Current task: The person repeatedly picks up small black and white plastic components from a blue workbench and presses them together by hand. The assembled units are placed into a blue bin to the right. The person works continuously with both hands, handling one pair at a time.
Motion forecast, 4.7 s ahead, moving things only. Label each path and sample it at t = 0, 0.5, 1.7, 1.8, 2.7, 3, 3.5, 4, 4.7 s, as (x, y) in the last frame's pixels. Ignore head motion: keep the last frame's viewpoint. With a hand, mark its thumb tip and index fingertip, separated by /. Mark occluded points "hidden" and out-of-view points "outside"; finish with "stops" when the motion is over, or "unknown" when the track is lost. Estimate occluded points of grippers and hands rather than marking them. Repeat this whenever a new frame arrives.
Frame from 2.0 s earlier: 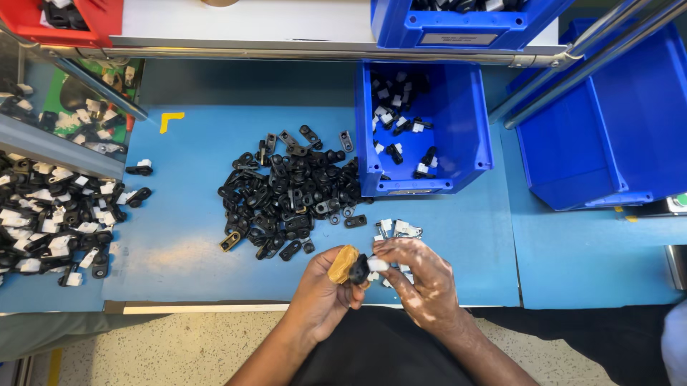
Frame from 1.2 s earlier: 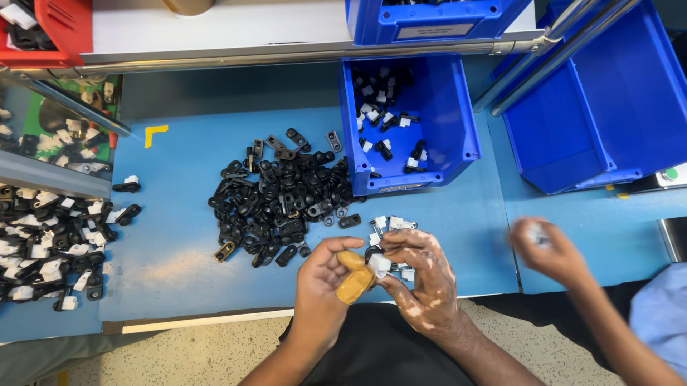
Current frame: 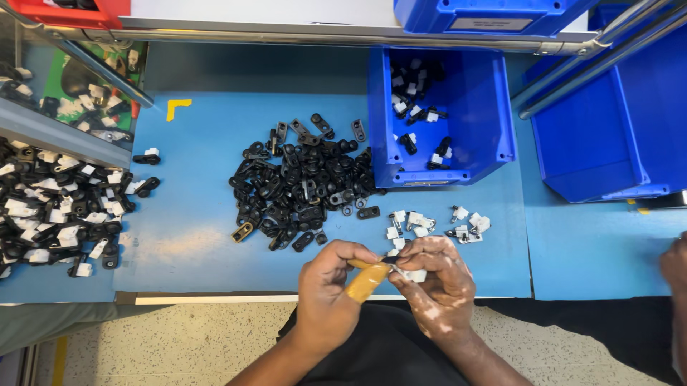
black plastic link: (390, 261) (421, 260) (432, 164) (444, 146) (442, 125) stops
white plastic clip: (413, 276) (417, 281) (438, 170) (449, 156) (444, 117) stops
black plastic link: hidden hidden hidden hidden (365, 258) (369, 263) (387, 246) (388, 264) (400, 271)
white plastic clip: hidden hidden (353, 250) (353, 250) (384, 245) (386, 254) (397, 252) (399, 270) (423, 284)
left hand: (382, 271)/(373, 257) (409, 266)/(405, 242) (311, 254)/(306, 233) (319, 252)/(309, 231) (361, 243)/(369, 246) (367, 254)/(372, 243) (372, 258)/(374, 235) (379, 283)/(370, 254) (389, 276)/(367, 258)
right hand: (393, 277)/(404, 264) (403, 301)/(436, 271) (392, 242)/(396, 226) (355, 263)/(360, 243) (390, 250)/(387, 241) (393, 259)/(385, 247) (392, 265)/(403, 242) (385, 288)/(404, 263) (399, 279)/(403, 267)

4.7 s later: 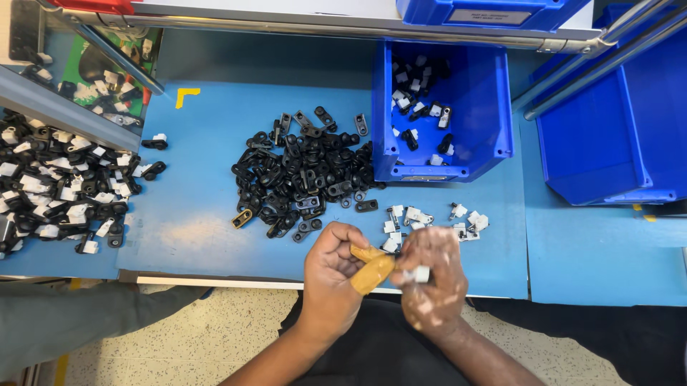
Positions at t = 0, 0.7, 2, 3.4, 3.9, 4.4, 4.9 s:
black plastic link: (395, 261) (410, 255) (426, 255) hidden hidden hidden hidden
white plastic clip: (416, 274) (405, 278) (433, 272) hidden hidden hidden hidden
black plastic link: hidden hidden (356, 229) (374, 253) (383, 226) (383, 242) (366, 240)
left hand: (383, 265)/(362, 246) (397, 253)/(391, 234) (354, 243)/(373, 220) (369, 240)/(375, 244) (370, 247)/(370, 211) (373, 259)/(366, 230) (348, 244)/(340, 229)
right hand: (393, 269)/(398, 257) (379, 297)/(413, 266) (434, 300)/(427, 232) (399, 251)/(391, 240) (387, 255)/(398, 229) (379, 263)/(402, 238) (364, 254)/(378, 243)

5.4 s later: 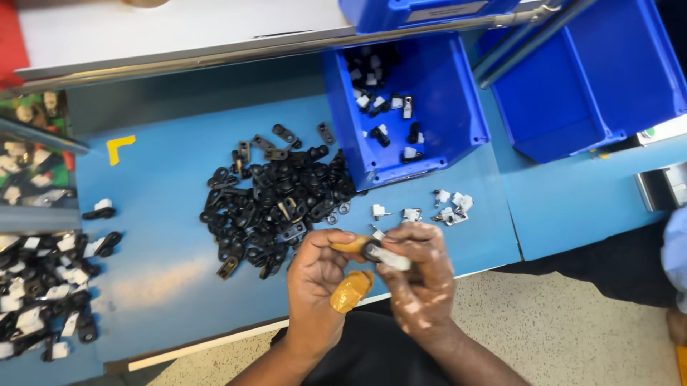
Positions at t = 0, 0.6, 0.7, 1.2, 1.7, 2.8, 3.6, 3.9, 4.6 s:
black plastic link: (371, 250) (443, 242) (451, 243) (471, 241) (444, 159) hidden hidden hidden hidden
white plastic clip: (394, 259) (451, 259) (454, 263) (468, 261) (443, 172) hidden hidden hidden hidden
left hand: (369, 278)/(350, 247) (418, 237)/(413, 219) (439, 249)/(428, 218) (452, 235)/(444, 218) (360, 243)/(361, 221) (358, 210)/(346, 186) (336, 259)/(331, 236) (359, 247)/(354, 228) (352, 237)/(353, 212)
right hand: (381, 267)/(390, 251) (434, 281)/(462, 241) (434, 287)/(474, 248) (451, 290)/(488, 231) (451, 218)/(468, 169) (405, 223)/(401, 203) (381, 217)/(358, 211) (407, 210)/(400, 200) (417, 221)/(414, 205)

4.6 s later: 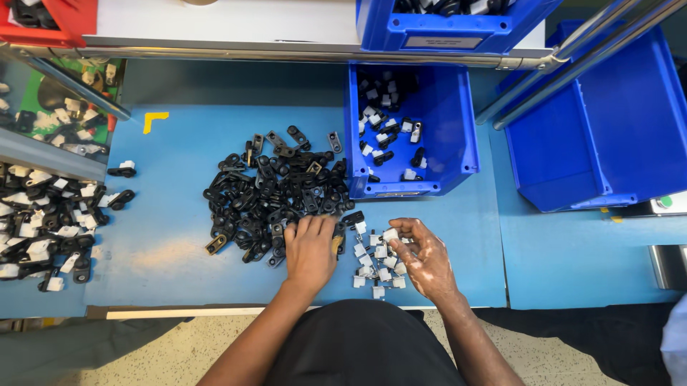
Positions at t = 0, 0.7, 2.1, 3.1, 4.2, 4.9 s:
black plastic link: hidden (374, 246) (373, 255) (380, 253) (329, 277) (394, 257)
white plastic clip: (390, 235) (390, 241) (385, 255) (388, 266) (341, 284) (417, 270)
left hand: (329, 244)/(334, 220) (359, 251)/(365, 239) (369, 269)/(370, 243) (372, 265)/(364, 243) (317, 285)/(312, 265) (379, 263)/(365, 249)
right hand: (390, 241)/(393, 226) (389, 249)/(391, 235) (385, 269)/(391, 246) (375, 282)/(396, 257) (329, 291)/(342, 270) (393, 266)/(404, 258)

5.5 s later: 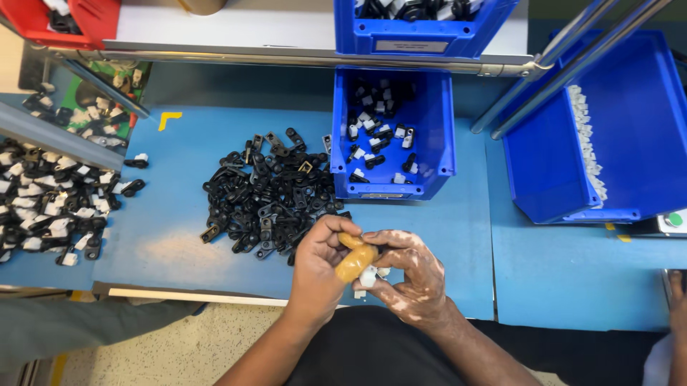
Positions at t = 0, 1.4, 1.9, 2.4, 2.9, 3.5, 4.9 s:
black plastic link: (376, 257) (384, 156) hidden hidden hidden hidden hidden
white plastic clip: (368, 277) (384, 164) hidden hidden hidden hidden hidden
black plastic link: hidden hidden hidden hidden hidden (338, 262) (345, 240)
left hand: (364, 249)/(354, 235) (305, 249)/(303, 233) (319, 233)/(318, 217) (312, 244)/(309, 225) (318, 235)/(314, 216) (330, 267)/(335, 246) (331, 256)/(329, 236)
right hand: (357, 282)/(377, 261) (382, 211)/(405, 187) (349, 242)/(356, 233) (341, 247)/(348, 232) (355, 248)/(358, 231) (356, 251)/(350, 235) (351, 251)/(360, 233)

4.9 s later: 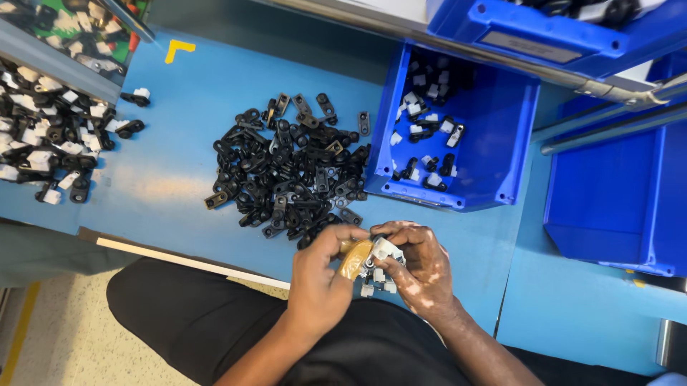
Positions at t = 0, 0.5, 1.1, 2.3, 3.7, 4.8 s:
black plastic link: (375, 246) (369, 253) (392, 240) (432, 156) hidden hidden
white plastic clip: (385, 251) (391, 259) (414, 246) (439, 163) hidden hidden
black plastic link: hidden hidden hidden (349, 222) (357, 251) (356, 253)
white plastic clip: hidden hidden hidden hidden (368, 245) (367, 259)
left hand: (355, 259)/(359, 238) (355, 257)/(350, 232) (370, 261)/(365, 244) (340, 243)/(344, 223) (340, 267)/(355, 231) (351, 270)/(353, 240)
right hand: (379, 259)/(392, 241) (372, 267)/(382, 249) (396, 248)/(404, 236) (432, 218)/(462, 192) (369, 254)/(366, 229) (367, 276)/(368, 246)

